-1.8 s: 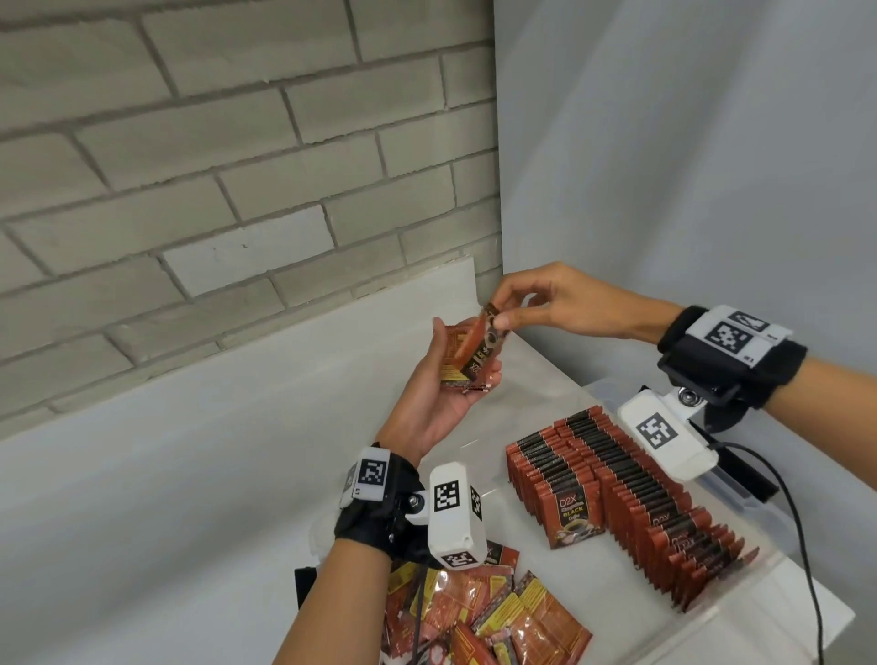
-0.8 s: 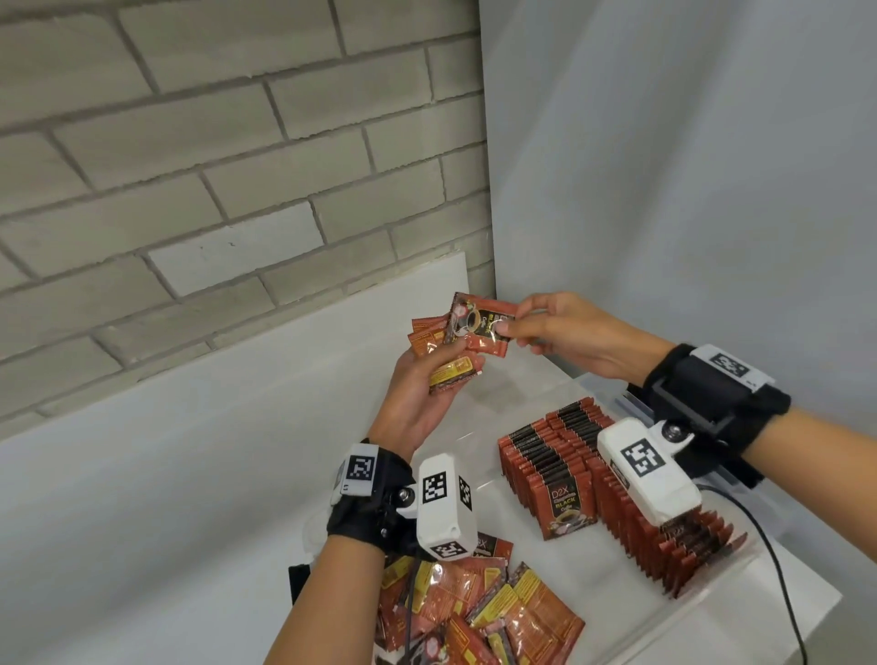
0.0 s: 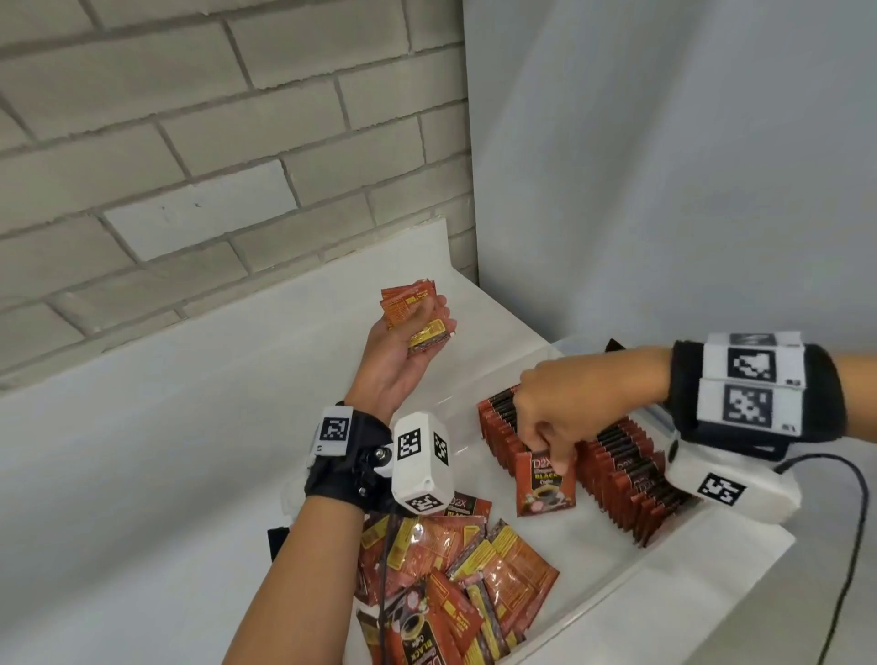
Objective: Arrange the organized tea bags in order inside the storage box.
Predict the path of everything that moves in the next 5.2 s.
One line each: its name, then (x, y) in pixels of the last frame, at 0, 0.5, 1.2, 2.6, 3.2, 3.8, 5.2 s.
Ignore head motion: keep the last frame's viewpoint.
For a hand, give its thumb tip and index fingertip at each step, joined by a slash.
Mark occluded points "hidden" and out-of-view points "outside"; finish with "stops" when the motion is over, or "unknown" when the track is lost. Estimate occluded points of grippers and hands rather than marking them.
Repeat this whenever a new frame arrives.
red and black sachet: (545, 484) (545, 471) (544, 464) (545, 464) (545, 464) hidden hidden
red and black sachet: hidden hidden hidden (449, 302) (461, 292) (554, 493) (555, 490)
left hand: (430, 302)/(436, 293) (430, 313)/(432, 300) (436, 309)/(435, 296) (431, 299)/(437, 289) (449, 313)/(451, 295) (425, 295)/(436, 291) (440, 311)/(442, 294)
right hand: (550, 470)/(551, 456) (541, 442)/(524, 430) (527, 433)/(546, 401) (463, 323)/(465, 312) (472, 299)/(476, 297) (555, 483)/(554, 466) (481, 384)/(507, 366)

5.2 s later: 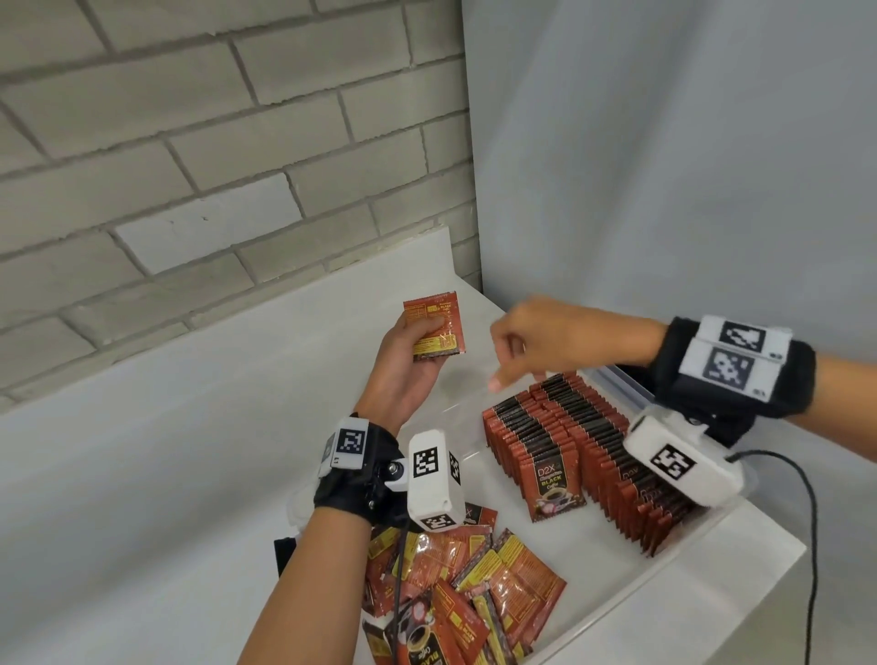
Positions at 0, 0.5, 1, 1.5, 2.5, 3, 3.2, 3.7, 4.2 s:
red and black sachet: (552, 487) (552, 487) (552, 487) (552, 487) (599, 565) (592, 563) (596, 559) (564, 485) hidden
red and black sachet: (434, 325) (443, 301) (466, 306) (546, 417) (567, 542) hidden hidden hidden hidden
left hand: (443, 320)/(445, 303) (401, 284)/(449, 293) (444, 298)/(452, 294) (530, 464)/(534, 471) (494, 552)/(544, 561) (495, 546)/(551, 551) (498, 548)/(554, 555) (512, 552)/(564, 531) (535, 545)/(562, 499)
right hand: (484, 393)/(510, 374) (463, 310)/(468, 303) (503, 280)/(491, 275) (555, 405)/(554, 403) (570, 536)/(574, 530) (562, 541)/(558, 540) (576, 525)/(573, 522) (570, 458)/(582, 459) (576, 500)/(564, 504)

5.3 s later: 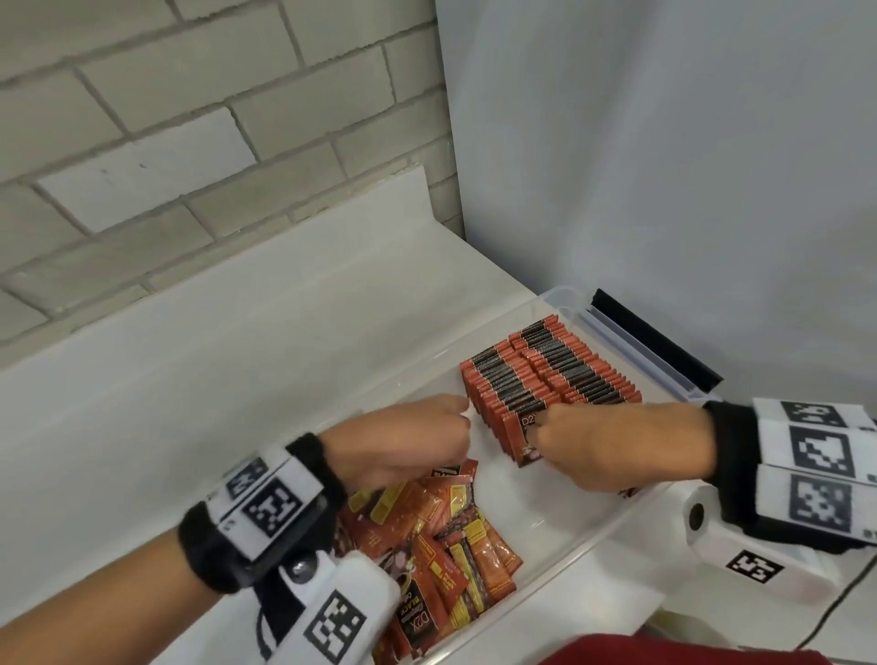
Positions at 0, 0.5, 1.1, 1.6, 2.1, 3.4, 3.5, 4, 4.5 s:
thick bunch of red-orange sachets: (436, 551) (436, 551) (427, 564) (422, 571) (384, 523) (407, 272) (408, 270) (403, 274) (402, 279)
left hand: (460, 454)/(486, 421) (494, 454)/(517, 412) (420, 507)/(447, 499) (378, 595)/(414, 533) (406, 472)/(396, 473) (410, 253)/(446, 264) (404, 252)/(444, 264) (413, 275)/(414, 258) (418, 282)/(410, 262)
right hand: (564, 465)/(542, 454) (558, 461)/(549, 458) (477, 537)/(468, 504) (440, 558)/(457, 547) (394, 491)/(396, 488) (412, 250)/(400, 228) (406, 249)/(400, 233) (425, 255)/(423, 221) (429, 262)/(430, 235)

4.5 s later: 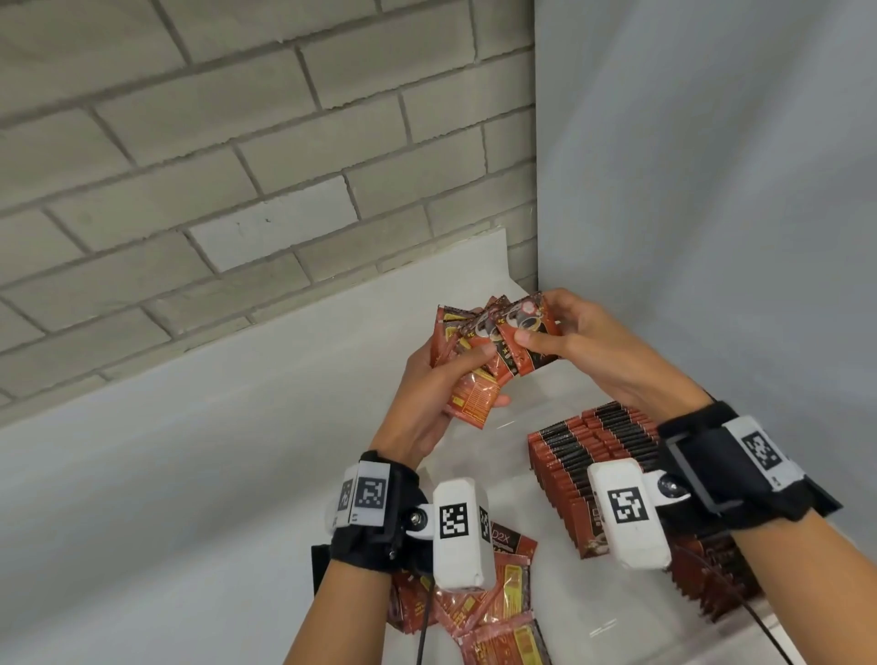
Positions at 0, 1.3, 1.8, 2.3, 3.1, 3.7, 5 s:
thick bunch of red-orange sachets: (486, 352) (487, 341) (499, 338) (502, 346) (502, 354) (481, 350) (492, 362)
left hand: (497, 350)/(489, 328) (499, 348)/(483, 319) (492, 366)/(481, 331) (504, 372)/(481, 334) (440, 303)/(492, 333) (513, 355)/(500, 307) (494, 324)/(522, 331)
right hand: (509, 331)/(512, 303) (517, 322)/(506, 313) (537, 319)/(530, 299) (528, 342)/(518, 307) (504, 354)/(488, 301) (483, 355)/(476, 309) (475, 417)/(467, 300)

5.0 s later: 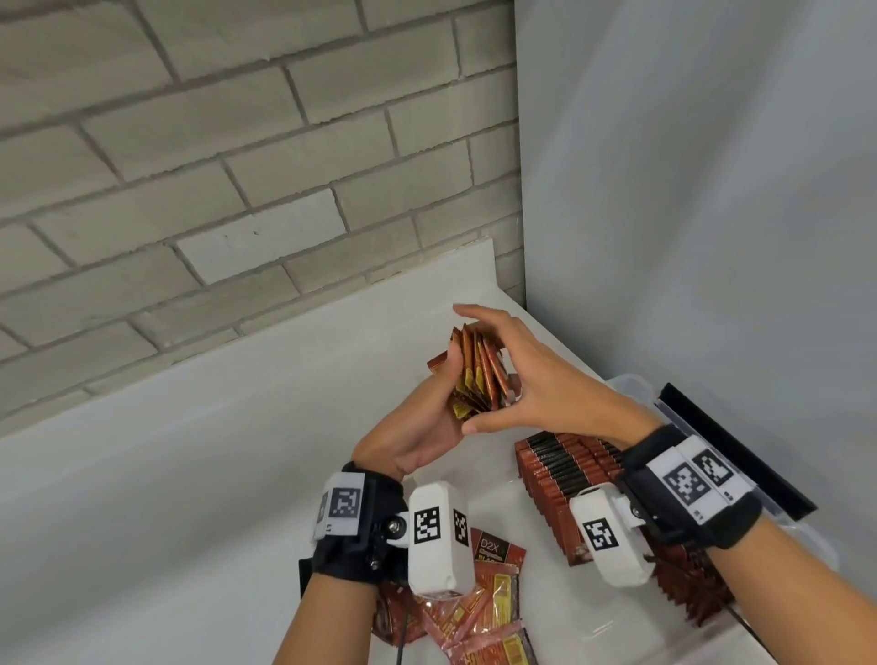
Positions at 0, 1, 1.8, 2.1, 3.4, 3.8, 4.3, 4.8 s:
thick bunch of red-orange sachets: (477, 372) (472, 384) (472, 384) (473, 374) (436, 359) (434, 353) (435, 356) (445, 361)
red and black sachet: hidden hidden hidden hidden (491, 323) (576, 520) (592, 540) (592, 542)
left hand: (477, 335)/(507, 340) (471, 337)/(498, 349) (457, 325)/(502, 357) (478, 366)/(498, 360) (440, 337)/(455, 328) (432, 331)/(451, 325) (437, 333)/(454, 325) (445, 336)/(460, 332)
right hand: (462, 427)/(453, 311) (455, 432)/(443, 320) (455, 428)/(445, 344) (458, 426)/(458, 323) (508, 341)/(506, 337) (586, 512)/(582, 505) (597, 505)/(612, 512) (598, 520)/(599, 508)

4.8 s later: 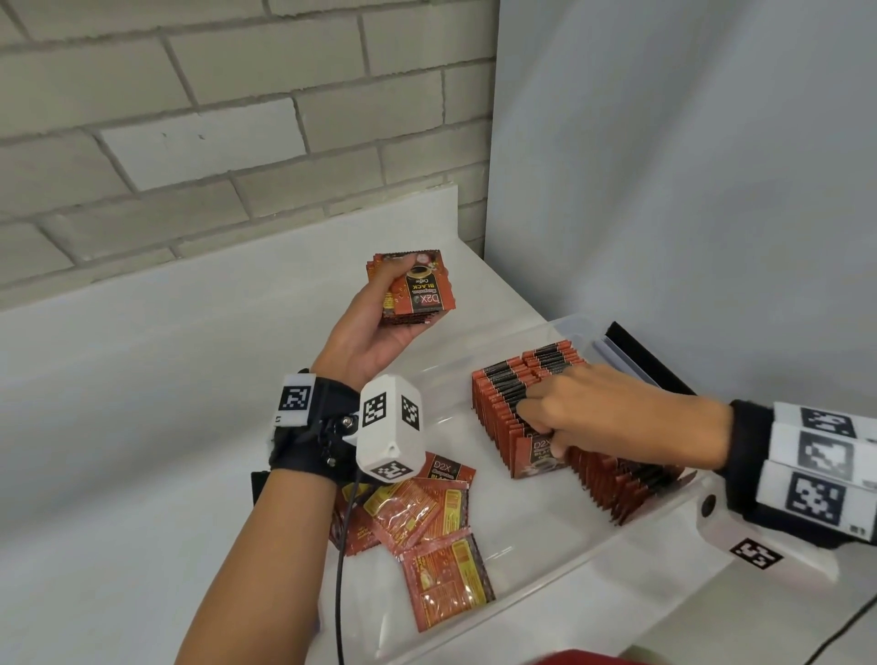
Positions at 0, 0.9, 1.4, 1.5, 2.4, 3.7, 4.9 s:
thick bunch of red-orange sachets: (411, 287) (425, 291) (428, 295) (428, 296) (428, 291) (435, 295) (474, 314)
red and black sachet: hidden (467, 287) (473, 282) (478, 282) (553, 497) (545, 450) (555, 454)
left hand: (414, 259)/(427, 261) (460, 286)/(467, 268) (462, 296)/(471, 273) (462, 296)/(473, 274) (444, 280)/(457, 264) (448, 284)/(457, 263) (505, 317)/(519, 289)
right hand: (545, 438)/(548, 425) (491, 297)/(496, 289) (490, 271)/(492, 271) (484, 298)/(487, 290) (548, 481)/(543, 477) (524, 455)/(538, 402) (537, 334)/(531, 322)

